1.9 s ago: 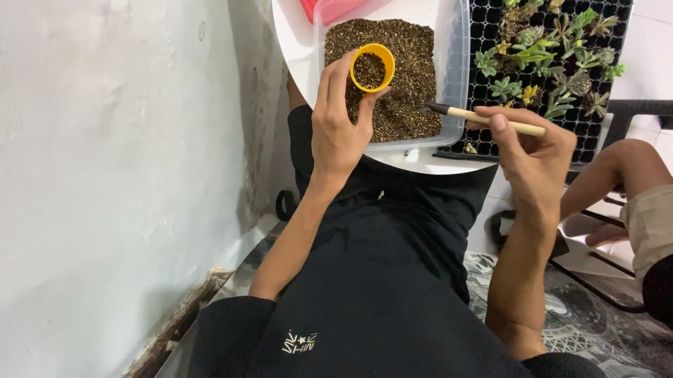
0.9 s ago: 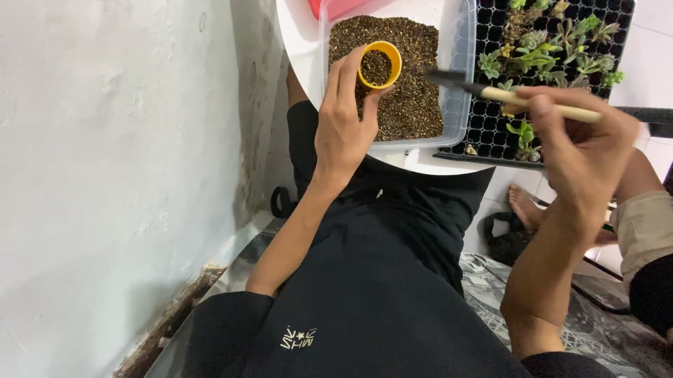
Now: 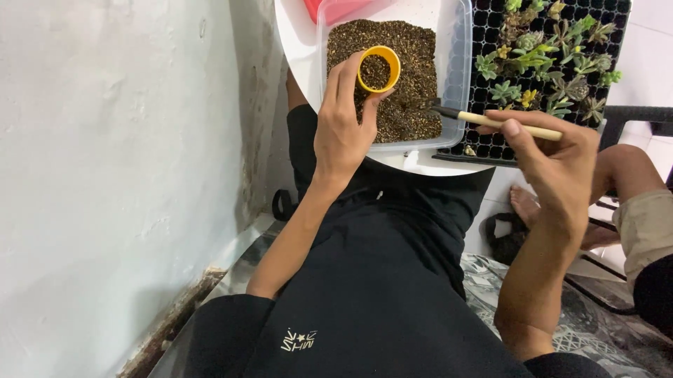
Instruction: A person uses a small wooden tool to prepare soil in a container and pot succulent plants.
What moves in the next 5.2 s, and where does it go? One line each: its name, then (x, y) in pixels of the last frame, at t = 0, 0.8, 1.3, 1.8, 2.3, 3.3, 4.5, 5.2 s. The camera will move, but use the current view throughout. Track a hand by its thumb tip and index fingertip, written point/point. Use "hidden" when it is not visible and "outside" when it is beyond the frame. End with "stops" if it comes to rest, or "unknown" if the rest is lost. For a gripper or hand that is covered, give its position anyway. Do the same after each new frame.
mini shovel with wooden handle and black blade: (489, 122) (491, 93) (438, 118) (483, 118) (497, 91) (486, 105) (495, 98) (477, 75)
left hand: (379, 95)/(362, 53) (376, 103)/(371, 56) (381, 85)/(355, 48) (377, 104)/(374, 58) (375, 104)/(376, 57) (384, 97)/(364, 56) (394, 97)/(362, 61) (403, 95)/(370, 61)
right hand: (505, 132)/(500, 115) (510, 102)/(506, 79) (437, 121)/(433, 108) (497, 122)/(492, 105) (520, 98)/(514, 75) (500, 117)/(502, 99) (508, 118)/(508, 98) (494, 111)/(492, 88)

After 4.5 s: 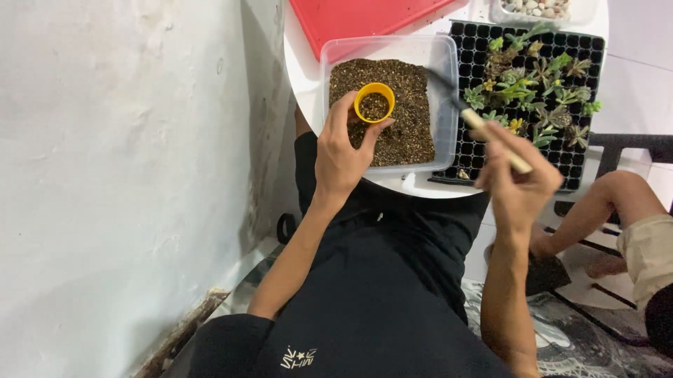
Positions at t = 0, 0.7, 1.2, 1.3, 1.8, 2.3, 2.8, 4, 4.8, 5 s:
small yellow pot: (374, 103) (380, 103) (379, 100) (378, 99) (382, 100) (385, 111) (383, 115) (376, 106) stops
mini shovel with wooden handle and black blade: (480, 124) (463, 104) (462, 98) (434, 141) (470, 125) (453, 121) (446, 129) (479, 117) (460, 128) (468, 125)
left hand: (388, 123)/(359, 92) (396, 121)/(366, 92) (395, 119)/(363, 91) (395, 120)/(363, 91) (381, 121)/(368, 84) (379, 131)/(373, 94) (379, 133)/(375, 98) (388, 125)/(362, 91) (394, 123)/(365, 97) (395, 124)/(363, 97)
right hand: (492, 142)/(491, 123) (479, 135)/(477, 114) (481, 133)/(478, 109) (445, 154)/(440, 134) (486, 139)/(487, 123) (463, 132)/(461, 121) (462, 130)/(451, 127) (498, 127)/(490, 116) (468, 145)/(469, 138) (485, 141)/(481, 134)

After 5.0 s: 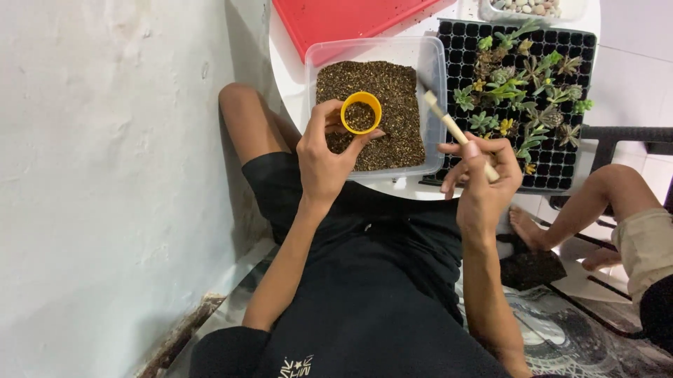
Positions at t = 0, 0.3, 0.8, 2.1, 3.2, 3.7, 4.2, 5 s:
small yellow pot: (361, 112) (361, 113) (359, 116) (346, 116) (348, 123) (341, 123) stops
mini shovel with wooden handle and black blade: (455, 129) (451, 132) (449, 147) (420, 149) (389, 77) (352, 42) (360, 60) (372, 89)
left hand: (380, 130)/(346, 104) (382, 127)/(348, 94) (385, 131)/(349, 103) (377, 126)/(336, 104) (376, 133)/(339, 110) (369, 131)/(328, 113) stops
right hand: (474, 145)/(469, 138) (464, 148)/(462, 142) (462, 154)/(461, 145) (421, 159)/(417, 147) (391, 71)/(389, 69) (360, 11)/(349, 44) unknown

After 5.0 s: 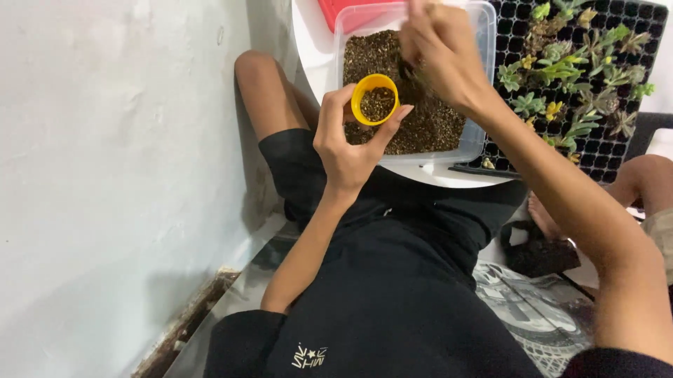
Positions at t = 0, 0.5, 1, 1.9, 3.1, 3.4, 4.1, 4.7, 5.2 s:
small yellow pot: (375, 100) (378, 96) (377, 99) (389, 101) (395, 90) (396, 91) (397, 92) (402, 95) (402, 95)
mini shovel with wooden handle and black blade: (408, 61) (418, 56) (484, 49) (493, 124) (481, 124) (488, 147) (511, 140) (492, 119) (496, 120)
left hand: (406, 107)/(362, 85) (407, 106)/(363, 85) (407, 108)/(364, 85) (415, 113)/(380, 87) (419, 107)/(386, 70) (418, 107)/(387, 70) (419, 110)/(387, 72) stops
right hand: (415, 7)/(418, 57) outside/(418, 42) outside/(529, 24) (502, 117)/(497, 120) (485, 121)/(484, 120) (500, 143)/(489, 140) (548, 145)/(522, 134) (539, 124)/(514, 114) (546, 126)/(517, 115)

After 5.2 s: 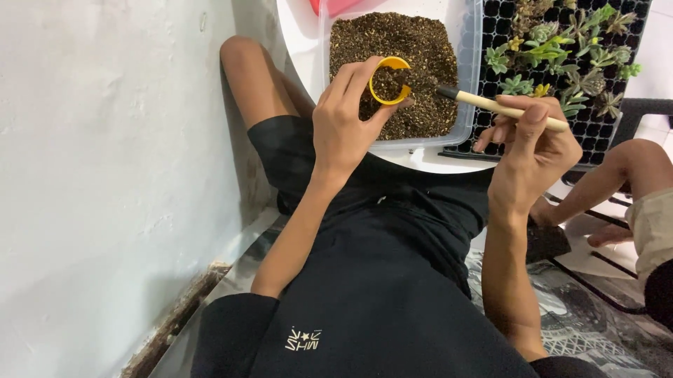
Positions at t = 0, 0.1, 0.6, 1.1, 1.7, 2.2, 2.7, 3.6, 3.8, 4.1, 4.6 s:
small yellow pot: (391, 81) (386, 78) (379, 72) (383, 72) (383, 74) (390, 81) (388, 79) (388, 78) (388, 79) (390, 82) (391, 84)
mini shovel with wooden handle and black blade: (485, 103) (494, 100) (490, 101) (474, 108) (487, 131) (502, 115) (505, 104) (487, 121) (495, 118) (493, 115) (462, 116)
left hand: (400, 101)/(380, 58) (403, 96)/(376, 56) (401, 87)/(364, 52) (404, 88)/(367, 53) (405, 90)/(368, 55) (401, 98)/(378, 59) (406, 95)/(376, 60) (407, 94)/(375, 60) (406, 96)/(376, 60) (401, 100)/(377, 61) (412, 102)/(379, 65)
right hand: (533, 107)/(506, 98) (544, 110)/(518, 99) (513, 126)/(508, 109) (474, 118)/(478, 110) (517, 139)/(500, 129) (548, 134)/(524, 119) (532, 136)/(527, 113) (517, 127)/(500, 115) (536, 129)/(512, 114) (530, 130)/(512, 114) (492, 142)/(484, 123)

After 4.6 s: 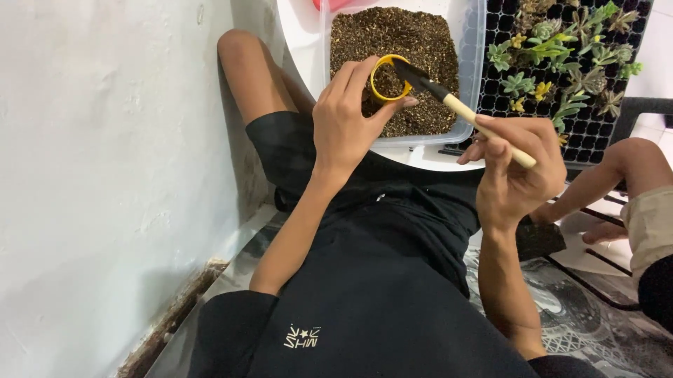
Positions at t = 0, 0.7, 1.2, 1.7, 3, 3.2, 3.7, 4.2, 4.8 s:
mini shovel with wooden handle and black blade: (464, 111) (461, 109) (491, 107) (488, 103) (475, 105) (486, 105) (489, 102) (459, 106) (453, 114)
right hand: (495, 137)/(486, 118) (470, 110)/(469, 103) (525, 109)/(504, 100) (519, 113)/(509, 101) (503, 107)/(488, 103) (518, 105)/(501, 99) (524, 116)/(510, 102) (482, 135)/(484, 114) (475, 134)/(481, 118)

